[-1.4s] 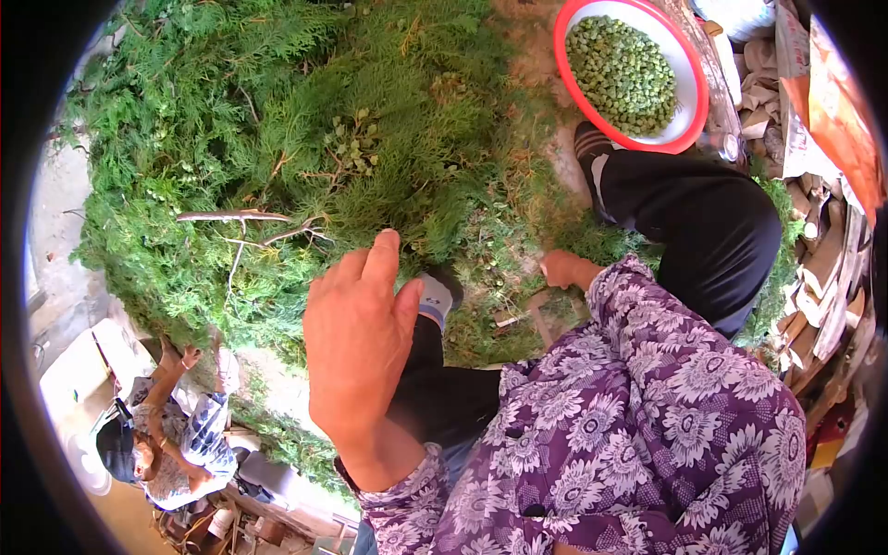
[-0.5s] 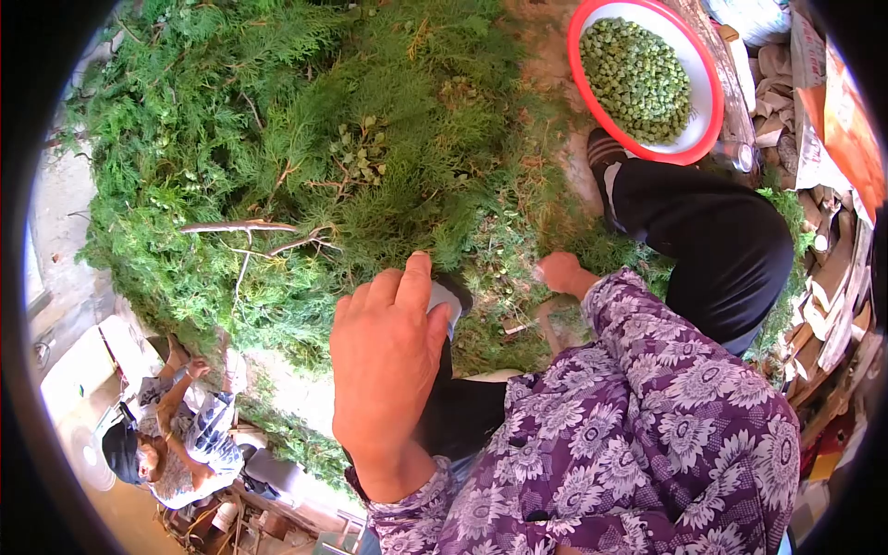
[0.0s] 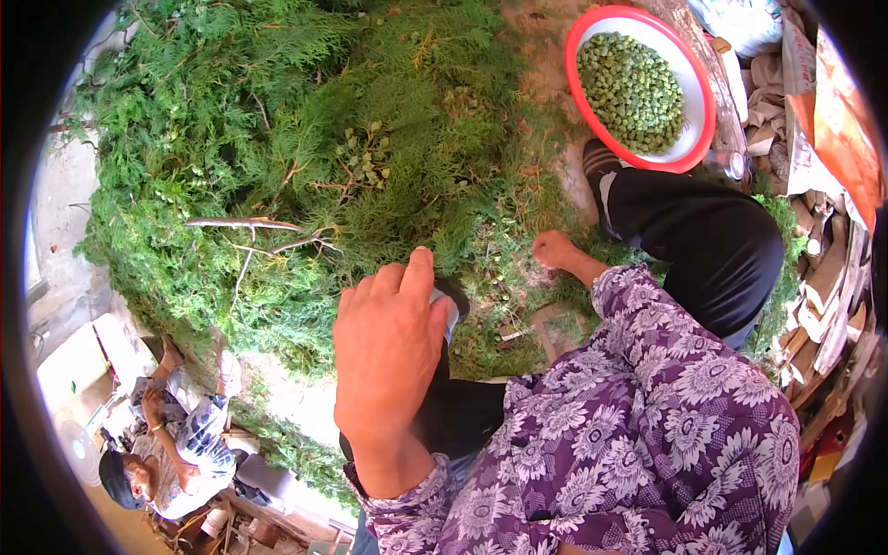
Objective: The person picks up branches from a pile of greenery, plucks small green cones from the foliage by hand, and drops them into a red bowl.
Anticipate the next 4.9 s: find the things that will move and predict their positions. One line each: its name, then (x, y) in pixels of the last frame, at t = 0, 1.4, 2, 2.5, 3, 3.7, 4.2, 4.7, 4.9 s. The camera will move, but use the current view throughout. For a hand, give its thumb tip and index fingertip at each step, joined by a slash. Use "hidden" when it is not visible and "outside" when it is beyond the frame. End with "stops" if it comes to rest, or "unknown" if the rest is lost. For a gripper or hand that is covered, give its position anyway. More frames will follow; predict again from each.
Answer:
small green cypress sprig: hidden (531, 272) (516, 254) (418, 253) (309, 310) (262, 296) (272, 297) (287, 266) (301, 261)
handful of small green cones: hidden (556, 262) (561, 261) (673, 96) hidden hidden hidden hidden hidden
left hand: (437, 304)/(422, 254) (554, 318)/(551, 226) (516, 265)/(511, 257) (438, 257)/(430, 247) (308, 311)/(315, 299) (286, 329)/(258, 303) (299, 330)/(273, 307) (311, 306)/(290, 282) (325, 300)/(303, 276)
right hand: (535, 260)/(536, 258) (551, 264)/(530, 257) (545, 239)/(534, 247) (668, 115)/(668, 83) (531, 221)/(526, 209) (487, 251)/(466, 241) (516, 248)/(507, 243) (493, 238)/(486, 230) (484, 241)/(483, 227)

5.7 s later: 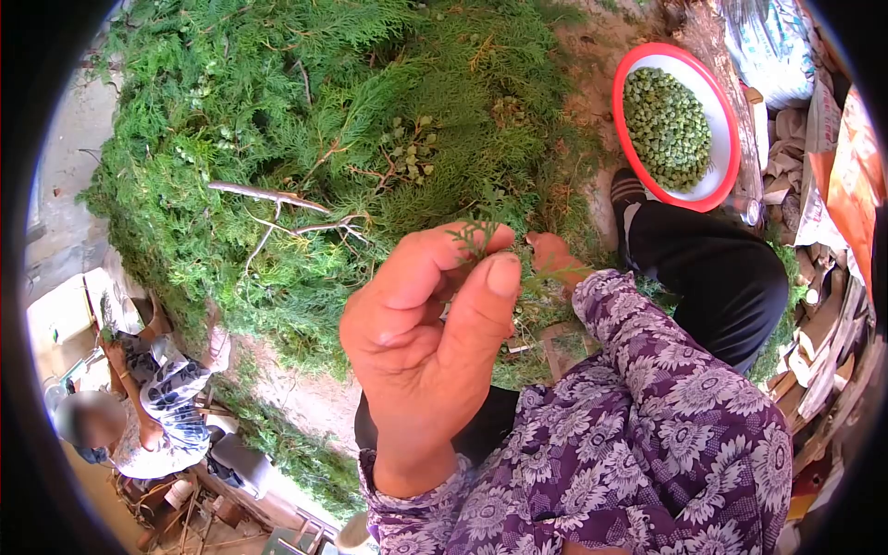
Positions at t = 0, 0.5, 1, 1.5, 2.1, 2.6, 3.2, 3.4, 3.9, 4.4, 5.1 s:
small green cypress sprig: (479, 236) (490, 240) (492, 241) (494, 240) (503, 248) (504, 246) (474, 229) (445, 238) hidden hidden hidden
handful of small green cones: hidden hidden hidden hidden hidden hidden (515, 301) (520, 264) (639, 218) (636, 186) (665, 208)
left hand: (507, 272)/(487, 234) (511, 287)/(488, 246) (514, 284)/(499, 249) (518, 277)/(502, 241) (525, 290)/(502, 248) (525, 278)/(506, 245) (496, 265)/(486, 237) (467, 265)/(464, 236) (625, 242)/(607, 182) (626, 207)/(618, 183) (619, 195)/(615, 196)
right hand: (543, 251)/(531, 240) (545, 252)/(540, 243) (545, 262)/(546, 257) (517, 271)/(512, 265) (510, 291)/(500, 285) (506, 293)/(499, 288) (504, 307)/(507, 302) (511, 280)/(508, 270) (652, 217)/(634, 199) (649, 174)/(625, 160) (666, 182)/(643, 173)

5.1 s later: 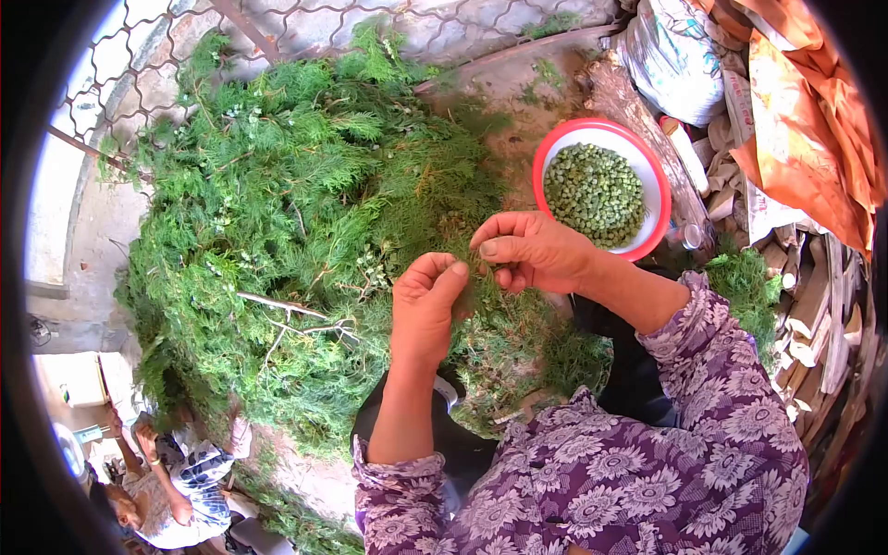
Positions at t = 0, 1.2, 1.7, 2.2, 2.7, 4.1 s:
handful of small green cones: (497, 264) (487, 268) (496, 246) (490, 247) (483, 265) (493, 265)
left hand: (462, 265)/(462, 267) (477, 271)/(476, 268) (487, 272)/(484, 278) (467, 287)/(463, 287) (488, 298)/(475, 276) (466, 308)/(464, 312)
right hand: (488, 249)/(479, 249) (483, 255)/(481, 264) (484, 259)/(482, 254) (482, 260)/(477, 258) (472, 264)/(466, 262) (484, 296)/(483, 288)

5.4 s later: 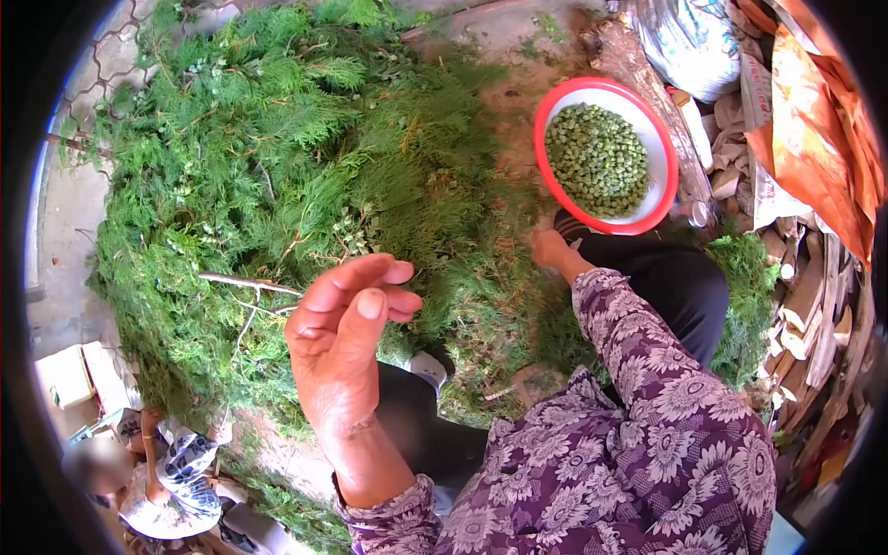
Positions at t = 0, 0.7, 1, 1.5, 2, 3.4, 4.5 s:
left hand: (379, 290)/(382, 258) (397, 280)/(403, 253) (405, 290)/(406, 258) (416, 272)/(421, 248) (388, 282)/(395, 255) (431, 290)/(424, 255) (432, 272)/(432, 248)
right hand: (534, 255)/(537, 249) (545, 258)/(546, 255) (549, 252)/(548, 249) (542, 257)/(543, 255) (562, 202)/(561, 204) (491, 275)/(498, 250) (511, 306)/(502, 274)

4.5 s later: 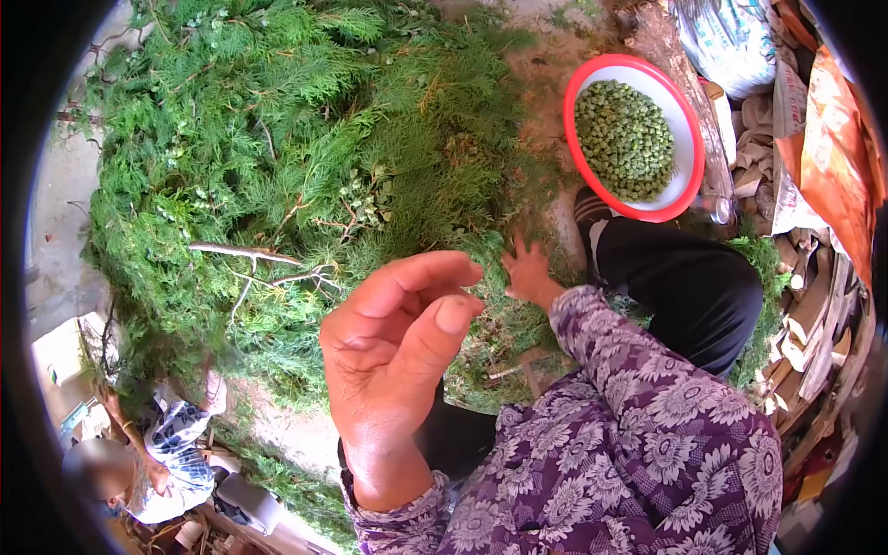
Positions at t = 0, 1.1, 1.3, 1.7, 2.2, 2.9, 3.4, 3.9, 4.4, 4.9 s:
left hand: (461, 301)/(458, 258) (365, 337)/(388, 284) (339, 339)/(372, 284) (324, 328)/(350, 273) (350, 310)/(372, 257) (351, 316)/(377, 265) (393, 313)/(414, 262) (392, 325)/(412, 273) (360, 341)/(384, 281) (287, 356)/(327, 303)
right hand: (516, 286)/(509, 251) (486, 266)/(486, 267) (505, 263)/(504, 260) (542, 231)/(541, 231) (553, 316)/(548, 313) (553, 309)/(557, 313) (554, 315)/(556, 315) (511, 330)/(509, 328) (493, 343)/(497, 342) (489, 345)/(495, 346)

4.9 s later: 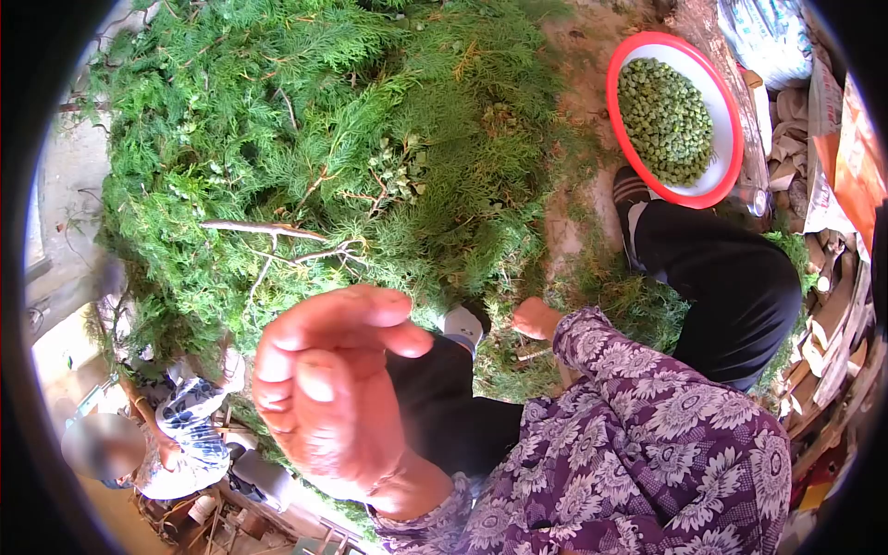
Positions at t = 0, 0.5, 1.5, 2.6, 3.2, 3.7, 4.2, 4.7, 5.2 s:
handful of small green cones: hidden (532, 296) (640, 236) (776, 200) (656, 195) (655, 217) (772, 82) hidden hidden
left hand: (306, 377)/(357, 299) (158, 363)/(172, 330) (615, 264)/(600, 215) (634, 192)/(642, 177) (592, 180)/(597, 175) (609, 217)/(603, 228) (642, 334)/(643, 316) (530, 258)/(511, 214) (296, 211)/(296, 220)
right hand: (516, 326)/(523, 327) (523, 296)/(528, 300) (629, 285)/(613, 265) (776, 146)/(753, 164) (649, 232)/(635, 183) (645, 239)/(633, 223) (756, 80)/(744, 61) (709, 89)/(703, 49) (691, 111)/(689, 67)

